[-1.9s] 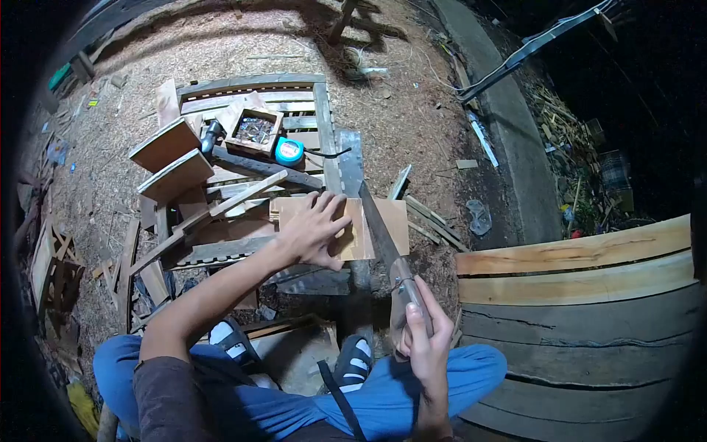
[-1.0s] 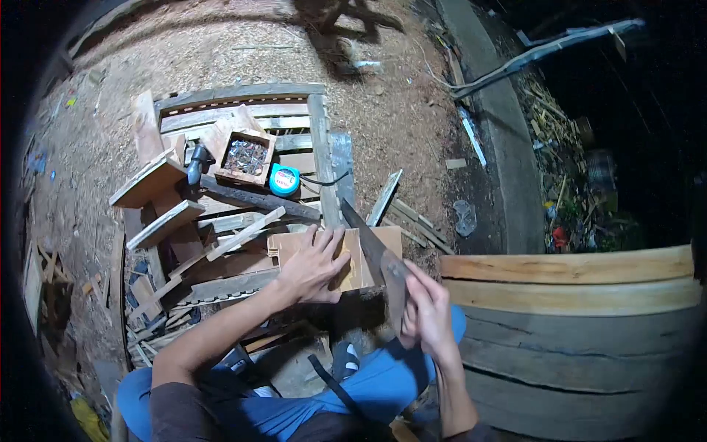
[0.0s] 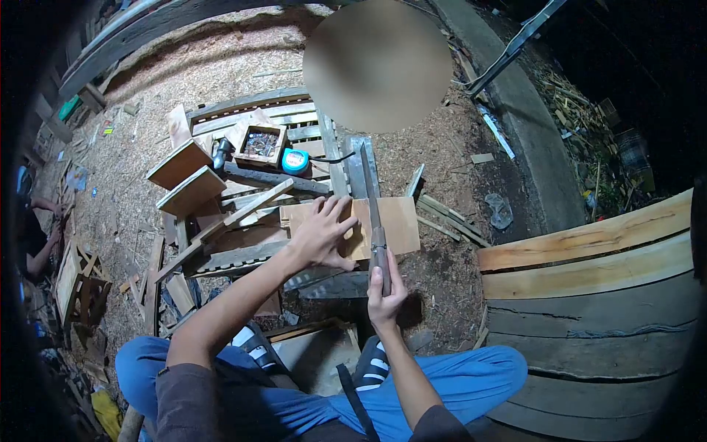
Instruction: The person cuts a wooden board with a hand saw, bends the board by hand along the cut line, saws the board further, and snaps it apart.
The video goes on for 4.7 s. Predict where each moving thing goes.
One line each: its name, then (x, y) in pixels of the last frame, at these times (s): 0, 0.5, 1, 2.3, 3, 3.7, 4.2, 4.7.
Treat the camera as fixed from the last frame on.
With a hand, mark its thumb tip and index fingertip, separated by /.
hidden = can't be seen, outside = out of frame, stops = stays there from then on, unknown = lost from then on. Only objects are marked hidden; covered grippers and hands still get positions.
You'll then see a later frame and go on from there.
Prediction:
plywood board: (356, 229) (358, 230) (357, 230) (219, 207) (263, 146) (310, 174) (320, 166) (273, 150)
hand saw: (376, 221) (377, 222) (379, 221) (338, 186) (318, 215) stops
left hand: (351, 270)/(354, 216) (351, 272)/(356, 221) (351, 271)/(356, 220) (233, 273)/(205, 217) (279, 218)/(259, 143) (292, 209)/(310, 183) (286, 185)/(288, 167) (271, 191)/(268, 183)
right hand: (375, 270)/(384, 253) (376, 275)/(388, 256) (377, 282)/(393, 258) (337, 228)/(350, 191) (365, 190)/(364, 175) (340, 154)/(373, 130) (378, 183)/(405, 165) (336, 182)/(331, 162)

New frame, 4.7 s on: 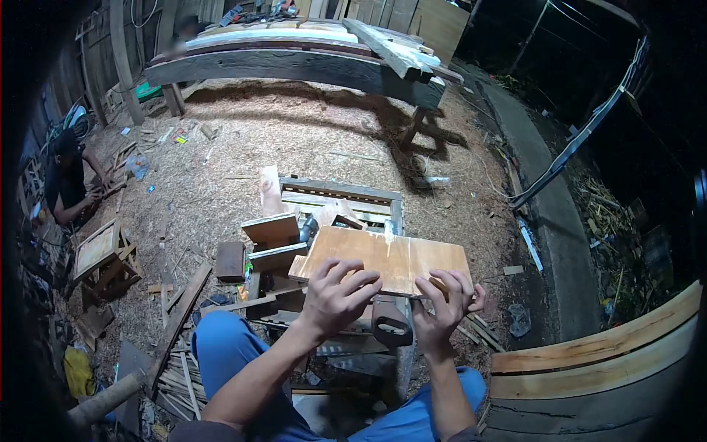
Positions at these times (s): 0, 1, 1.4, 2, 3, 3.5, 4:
plywood board: (381, 261) (366, 252) (370, 264) (377, 287) (383, 294) (372, 288) (383, 288)
left hand: (374, 290)/(376, 285) (354, 285)/(357, 281) (356, 281)/(363, 268) (381, 287)/(367, 272) (375, 270)/(361, 284) (377, 280)/(352, 270) (378, 276)/(361, 276)
right hand: (416, 293)/(419, 281) (387, 301)/(390, 289) (402, 291)/(404, 273) (409, 276)/(410, 286) (417, 276)/(422, 300) (424, 275)/(445, 262) (425, 270)/(448, 255)

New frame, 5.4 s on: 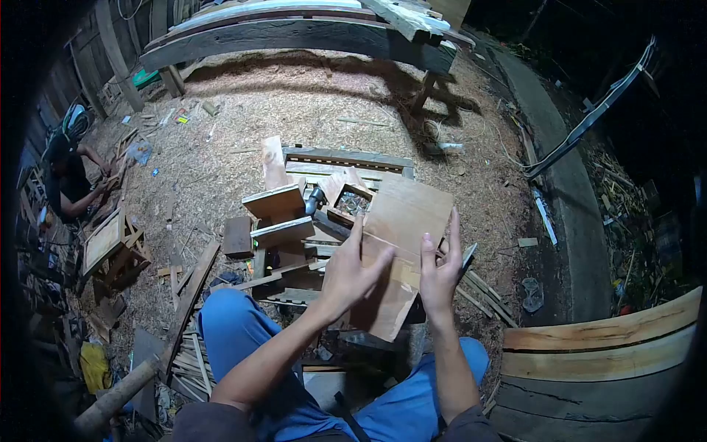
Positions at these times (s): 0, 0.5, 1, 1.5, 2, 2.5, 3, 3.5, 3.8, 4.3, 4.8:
plywood board: (395, 252) (386, 233) (381, 236) (391, 243) (402, 241) (434, 250) (425, 240) (409, 224) (411, 225) (404, 249) (366, 271)
left hand: (385, 247)/(363, 225) (394, 286)/(378, 215) (376, 289)/(384, 222) (378, 282)/(387, 241) (356, 249)/(360, 231) (385, 247)/(375, 229) (387, 237)/(367, 219) (361, 220)/(352, 203) (365, 226)/(355, 203) (405, 259)/(403, 242) (373, 258)/(371, 246)
right hand: (424, 238)/(451, 210) (425, 244)/(459, 210) (412, 267)/(420, 233) (441, 256)/(438, 246) (456, 258)/(482, 249) (465, 267)/(501, 263) (453, 255)/(487, 250) (437, 236)/(474, 239) (439, 238)/(470, 240) (423, 264)/(458, 254) (397, 265)/(393, 254)

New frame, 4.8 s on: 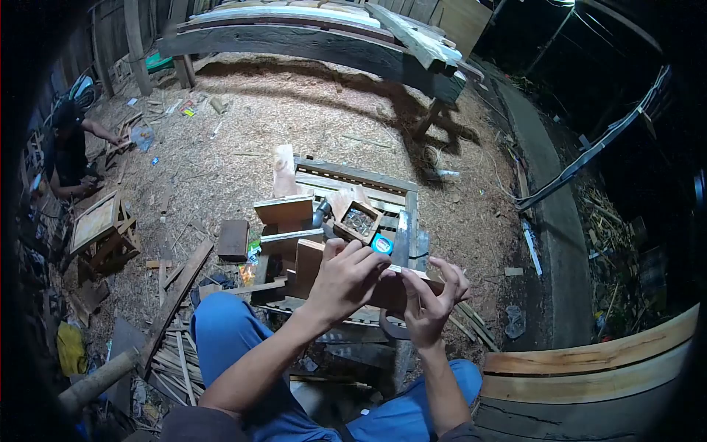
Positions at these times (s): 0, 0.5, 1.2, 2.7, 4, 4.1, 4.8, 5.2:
plywood board: (378, 285) (354, 283) (342, 276) (405, 293) (403, 292) (403, 289) (406, 274) (411, 279)
hand saw: (394, 320) (394, 320) (400, 302) (425, 287) (419, 292) (417, 294) (425, 313) (431, 314)
left hand: (385, 274)/(385, 262) (369, 257)/(359, 251) (345, 256)/(340, 253) (403, 289)/(406, 273) (386, 296)/(402, 279) (388, 292)/(399, 275) (393, 279)/(403, 265) (392, 285)/(408, 270)
right hand: (406, 282)/(404, 271) (394, 300)/(404, 283) (381, 331)/(392, 301) (423, 337)/(436, 324) (415, 347)/(424, 338) (413, 353)/(423, 344) (423, 373)/(435, 361) (438, 365)/(453, 346)

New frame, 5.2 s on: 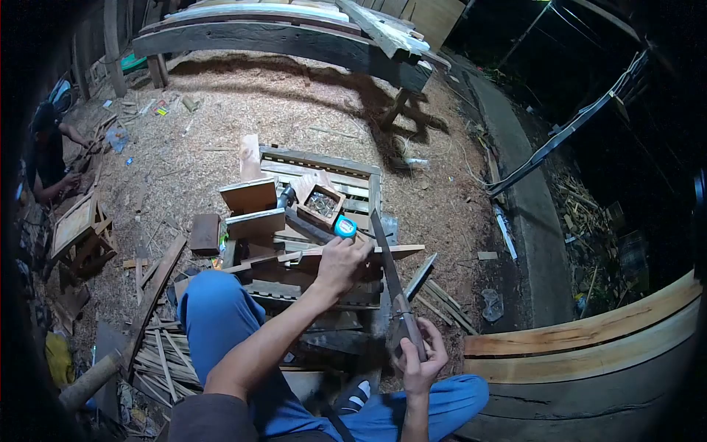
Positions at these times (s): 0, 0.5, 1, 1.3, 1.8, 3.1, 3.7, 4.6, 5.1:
plywood board: (373, 255) (376, 254) (362, 232) (381, 269) (367, 270) (361, 269) (362, 265) (310, 197) (304, 191)
hand saw: (394, 287) (395, 283) (433, 282) (409, 263) (383, 255) (367, 240) (384, 298) (341, 228) (344, 258)
left hand: (355, 263)/(369, 247) (368, 265)/(375, 247) (363, 225)/(359, 216) (369, 267)/(379, 252) (354, 270)/(367, 254) (352, 271)/(360, 254) (360, 258)/(357, 244) (301, 210)/(299, 190) (290, 212)/(290, 200)
right hand: (406, 340)/(420, 320) (401, 345)/(413, 332) (418, 362)/(434, 354) (408, 319)/(427, 298) (387, 303)/(397, 286) (372, 294)/(384, 280) (377, 349)/(386, 335) (374, 284)/(378, 259) (359, 316)/(371, 290)

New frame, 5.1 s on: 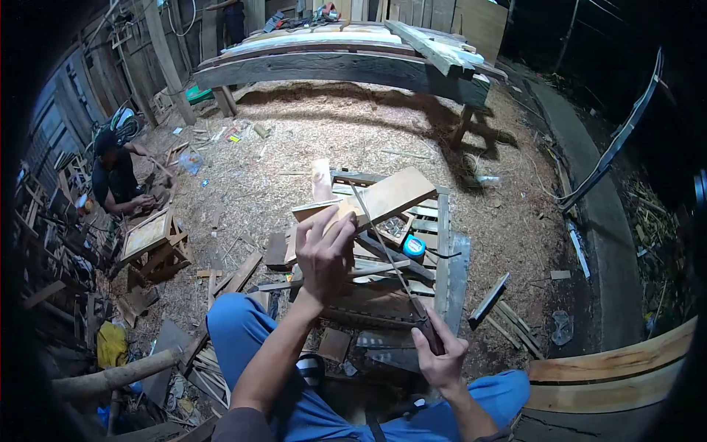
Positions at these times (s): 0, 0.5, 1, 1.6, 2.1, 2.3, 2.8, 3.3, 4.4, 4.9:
plywood board: (365, 210) (395, 237) (384, 282) (376, 273) (371, 275) (390, 289) (424, 298) (447, 272) (440, 279) (438, 255)
hand saw: (395, 271) (422, 282) (421, 268) (451, 282) (380, 318) stops
left hand: (352, 230)/(352, 219) (378, 257)/(379, 239) (370, 258)/(374, 267) (353, 255)/(354, 260) (360, 253)/(356, 257) (389, 271)/(384, 272) (408, 307)/(407, 298) (401, 268)/(410, 257) (393, 276)/(375, 259) (387, 247)/(381, 229)
right hand: (414, 330)/(428, 305) (436, 338)/(450, 319) (432, 331)/(446, 308) (458, 296)/(469, 280) (467, 284)/(480, 264) (423, 277)/(435, 247) (438, 311)/(454, 296) (469, 310)/(482, 314) (466, 291)/(500, 284) (466, 261)/(496, 258)

